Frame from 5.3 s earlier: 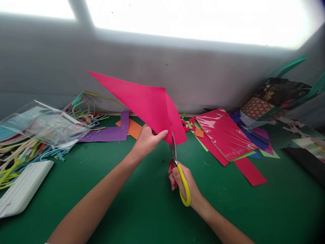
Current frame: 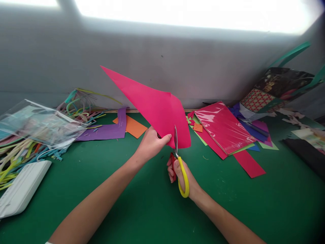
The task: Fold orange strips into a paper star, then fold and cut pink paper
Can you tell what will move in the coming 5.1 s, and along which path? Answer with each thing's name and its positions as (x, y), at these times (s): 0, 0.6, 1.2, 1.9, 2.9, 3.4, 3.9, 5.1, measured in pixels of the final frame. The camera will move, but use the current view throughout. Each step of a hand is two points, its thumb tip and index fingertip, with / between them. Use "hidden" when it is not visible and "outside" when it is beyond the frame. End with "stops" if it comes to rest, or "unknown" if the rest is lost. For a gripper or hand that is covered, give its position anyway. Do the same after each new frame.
folded pink paper sheet: (157, 110) (161, 114) stops
left hand: (170, 135)/(171, 132) (172, 138)/(171, 139) (173, 138)/(172, 139) (176, 138)/(173, 141) (177, 137)/(174, 138) (176, 137)/(173, 138) (174, 135)/(173, 136) (173, 132)/(171, 136)

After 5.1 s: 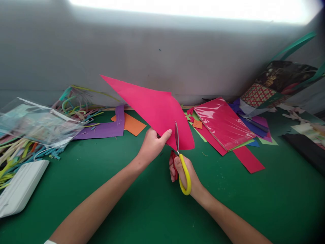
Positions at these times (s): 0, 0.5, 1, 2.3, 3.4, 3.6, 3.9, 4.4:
folded pink paper sheet: (159, 111) (159, 111) (158, 111) (159, 112) (167, 121) (169, 123) (171, 123) (172, 124)
left hand: (172, 129)/(170, 133) (171, 129)/(170, 133) (171, 129)/(169, 133) (172, 130)/(169, 135) (172, 129)/(166, 138) (175, 131)/(168, 139) (176, 133)/(171, 141) (177, 134)/(174, 143)
right hand: (174, 156)/(171, 165) (174, 156)/(171, 165) (174, 157)/(171, 165) (172, 159)/(172, 166) (178, 155)/(171, 164) (180, 153)/(172, 164) stops

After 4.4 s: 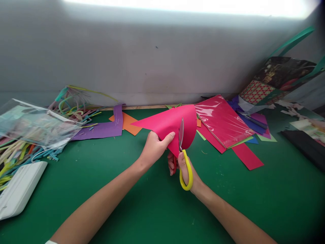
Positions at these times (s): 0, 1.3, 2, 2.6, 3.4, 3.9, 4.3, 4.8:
left hand: (175, 132)/(172, 142) (179, 136)/(176, 143) (179, 136)/(174, 142) (179, 137)/(175, 143) (169, 126)/(167, 128) (170, 130)/(168, 130) (171, 131)/(168, 131) (171, 130)/(169, 134)
right hand: (180, 150)/(171, 161) (183, 148)/(173, 160) (181, 148)/(174, 160) (182, 148)/(174, 160) (180, 153)/(175, 165) stops

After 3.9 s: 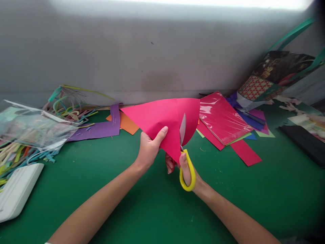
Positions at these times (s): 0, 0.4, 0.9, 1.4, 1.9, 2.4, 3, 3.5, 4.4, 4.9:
left hand: (167, 128)/(165, 128) (168, 129)/(165, 130) (168, 129)/(166, 132) (168, 129)/(165, 131) (168, 129)/(165, 129) (167, 128)/(165, 130) (171, 131)/(167, 130) (171, 132)/(168, 129) (174, 134)/(170, 130) (174, 134)/(170, 132)
right hand: (181, 151)/(171, 165) (182, 151)/(171, 166) (183, 151)/(172, 165) (182, 151)/(173, 164) (181, 151)/(174, 165) (180, 151)/(174, 163) (181, 149)/(174, 162) (182, 148)/(174, 162) (184, 146)/(177, 159) (184, 147)/(175, 163)

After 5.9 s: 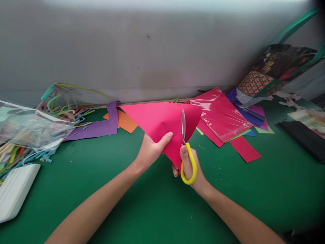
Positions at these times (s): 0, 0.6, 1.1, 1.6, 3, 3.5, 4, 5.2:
folded pink paper sheet: (166, 124) (165, 124) (168, 127) (168, 127) (170, 129) stops
scissors with yellow and red handles: (185, 144) (185, 143) (187, 142) (188, 141) hidden hidden (190, 138) (191, 138)
left hand: (173, 132)/(168, 128) (173, 131)/(168, 128) (176, 135)/(172, 130) (176, 136)/(173, 130) (178, 139)/(175, 134) (177, 138)/(174, 133) (177, 139)/(175, 133) (178, 140)/(175, 133)

